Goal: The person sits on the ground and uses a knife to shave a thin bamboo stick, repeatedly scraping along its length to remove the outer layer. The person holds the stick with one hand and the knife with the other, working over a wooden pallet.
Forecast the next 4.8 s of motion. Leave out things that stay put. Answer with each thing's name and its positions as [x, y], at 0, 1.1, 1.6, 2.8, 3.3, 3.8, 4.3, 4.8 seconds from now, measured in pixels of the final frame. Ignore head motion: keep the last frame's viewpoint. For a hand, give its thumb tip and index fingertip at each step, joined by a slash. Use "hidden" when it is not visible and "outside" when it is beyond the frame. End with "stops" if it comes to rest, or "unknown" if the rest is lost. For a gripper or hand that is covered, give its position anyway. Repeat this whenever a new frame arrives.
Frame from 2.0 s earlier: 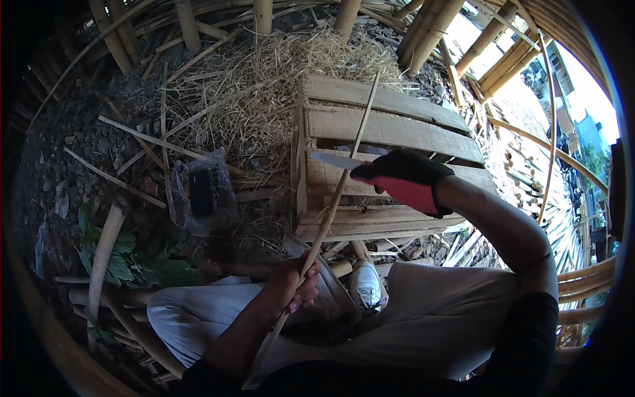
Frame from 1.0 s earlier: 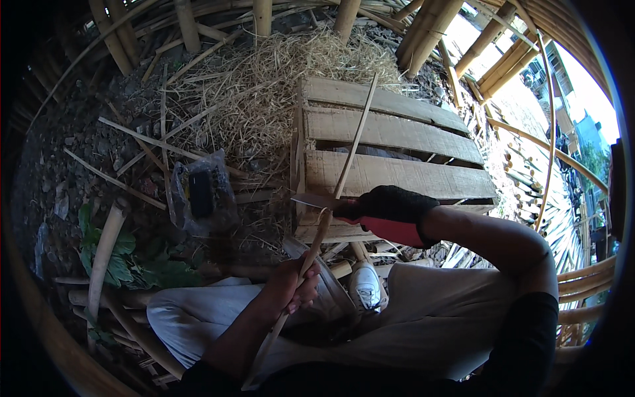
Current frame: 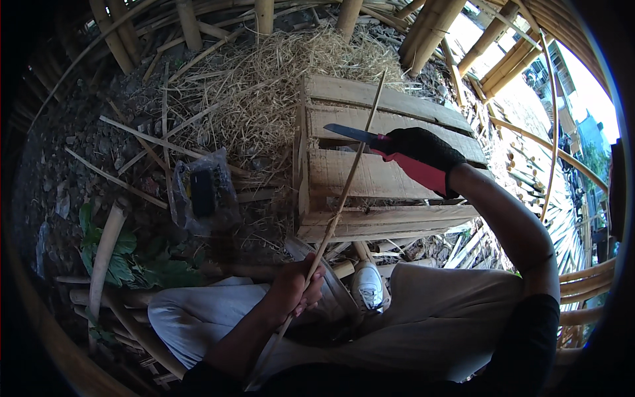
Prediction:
pink-handled knife: [369, 139] [345, 175] [345, 186] [347, 173] [335, 187] [332, 198] [362, 137] [336, 201]
right hand: [382, 152]/[381, 155] [356, 184]/[365, 188] [359, 180]/[365, 185] [351, 179]/[362, 187] [345, 185]/[354, 189] [340, 200]/[350, 210] [365, 153]/[376, 164] [348, 194]/[359, 197]

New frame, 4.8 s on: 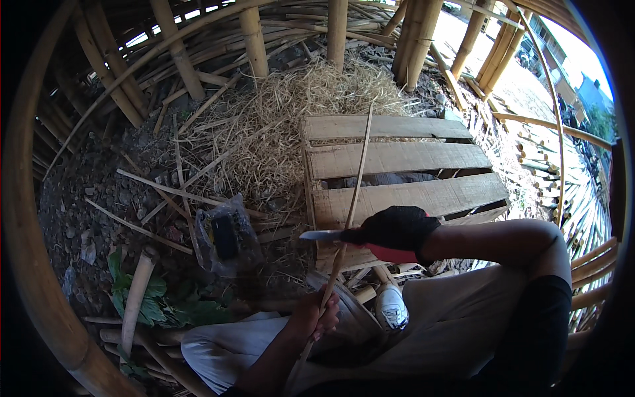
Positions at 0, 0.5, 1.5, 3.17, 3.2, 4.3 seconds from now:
pink-handled knife: [342, 235] [344, 204] [352, 184] [343, 223] [346, 200] [346, 242]
right hand: [351, 227]/[364, 227] [353, 205]/[367, 209] [352, 203]/[368, 209] [353, 224]/[363, 228] [355, 206]/[364, 218] [361, 223]/[369, 221]

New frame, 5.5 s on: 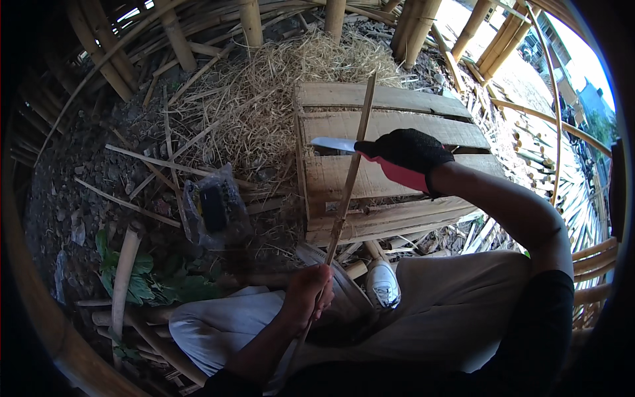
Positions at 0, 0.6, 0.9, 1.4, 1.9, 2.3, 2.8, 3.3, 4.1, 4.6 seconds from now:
pink-handled knife: [356, 147] [355, 146] [351, 148] [340, 191] [337, 207] [339, 209] [344, 213] [365, 128] [345, 199] [355, 158]
left hand: [324, 264]/[329, 283] [318, 263]/[326, 284] [319, 262]/[327, 283] [319, 261]/[327, 282] [316, 261]/[326, 284] [314, 259]/[325, 284] stops
right hand: [358, 160]/[368, 167] [357, 162]/[368, 171] [354, 167]/[366, 172] [352, 186]/[366, 192] [345, 200]/[358, 206] [349, 194]/[364, 203] [361, 209]/[366, 217] [375, 142]/[379, 150] [353, 194]/[368, 205] [355, 188]/[370, 202]

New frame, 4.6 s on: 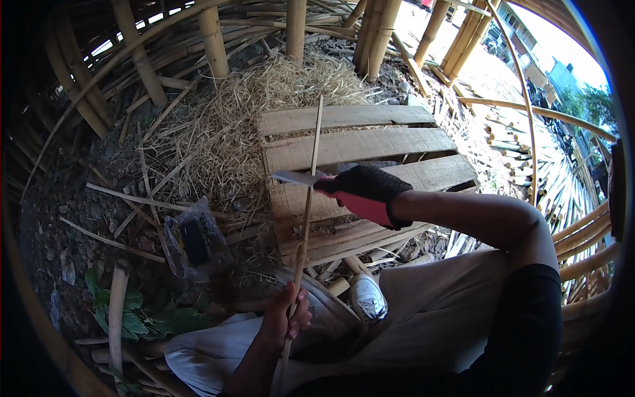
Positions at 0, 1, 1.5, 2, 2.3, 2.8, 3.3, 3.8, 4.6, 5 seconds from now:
pink-handled knife: [316, 182] [322, 158] [314, 176] [319, 174] [316, 193] [310, 226] [313, 239] [311, 237] [316, 188] [302, 235]
right hand: [319, 211]/[337, 222] [321, 223]/[338, 234] [317, 218]/[330, 231] [316, 231]/[321, 231] [315, 233]/[333, 247] [323, 238]/[320, 241] [320, 243]/[331, 244] [318, 242]/[338, 246] [307, 227]/[326, 243] [312, 252]/[330, 252]

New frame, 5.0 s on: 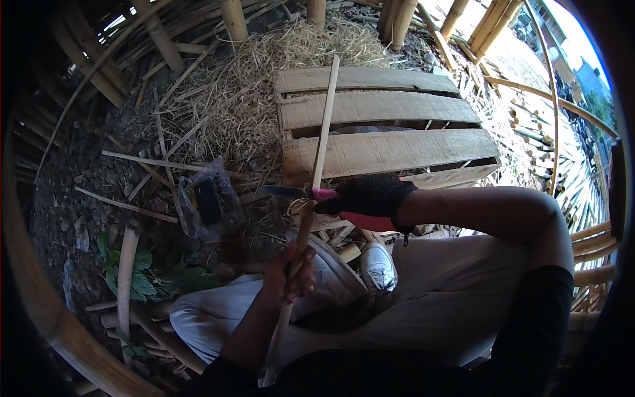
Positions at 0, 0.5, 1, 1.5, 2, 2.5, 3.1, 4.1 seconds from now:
thin bamboo stick: [307, 218] [283, 174] [310, 140] [305, 144] [303, 145] [301, 138] [298, 134] [347, 180]
pink-handled knife: [311, 194] [362, 43] [396, 113] [403, 113] [400, 110] [399, 117] [408, 119] [452, 7]
left hand: [286, 238]/[306, 261] [290, 206]/[286, 233] [336, 189]/[306, 158] [332, 190]/[298, 165] [323, 183]/[297, 159] [327, 188]/[289, 169] [300, 161]/[298, 162] [326, 242]/[340, 252]
right hand: [319, 212]/[339, 214] [346, 66]/[347, 102] [395, 122]/[402, 129] [403, 128]/[406, 129] [398, 125]/[404, 129] [396, 129]/[402, 135] [402, 127]/[408, 138] [468, 66]/[451, 53]

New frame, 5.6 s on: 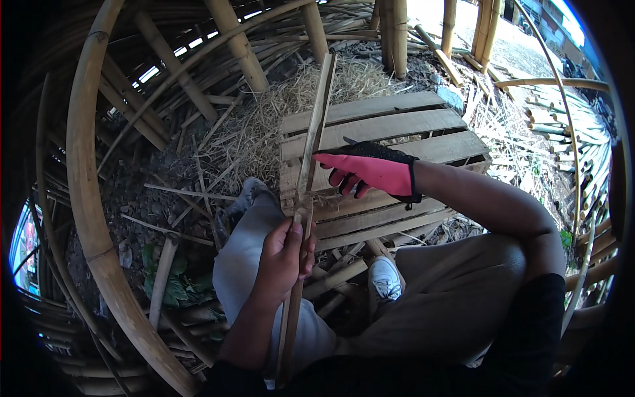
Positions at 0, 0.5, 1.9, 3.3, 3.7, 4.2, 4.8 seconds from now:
thin bamboo stick: [303, 211] [314, 214] [343, 210] [307, 204] [294, 209] [290, 208] [310, 206]
pink-handled knife: [351, 141] [351, 141] [351, 141] hidden [375, 151] [374, 148] [316, 118]
left hand: [298, 222]/[315, 227] [307, 225]/[322, 231] [323, 229]/[344, 253] [292, 232]/[309, 252] [273, 228]/[298, 255] [270, 226]/[293, 254] [297, 230]/[313, 252]
right hand: [327, 152]/[330, 168] [316, 201]/[330, 219] [369, 202]/[365, 193] [344, 161]/[350, 134] [379, 164]/[395, 162] [383, 157]/[391, 154] [330, 134]/[342, 143]

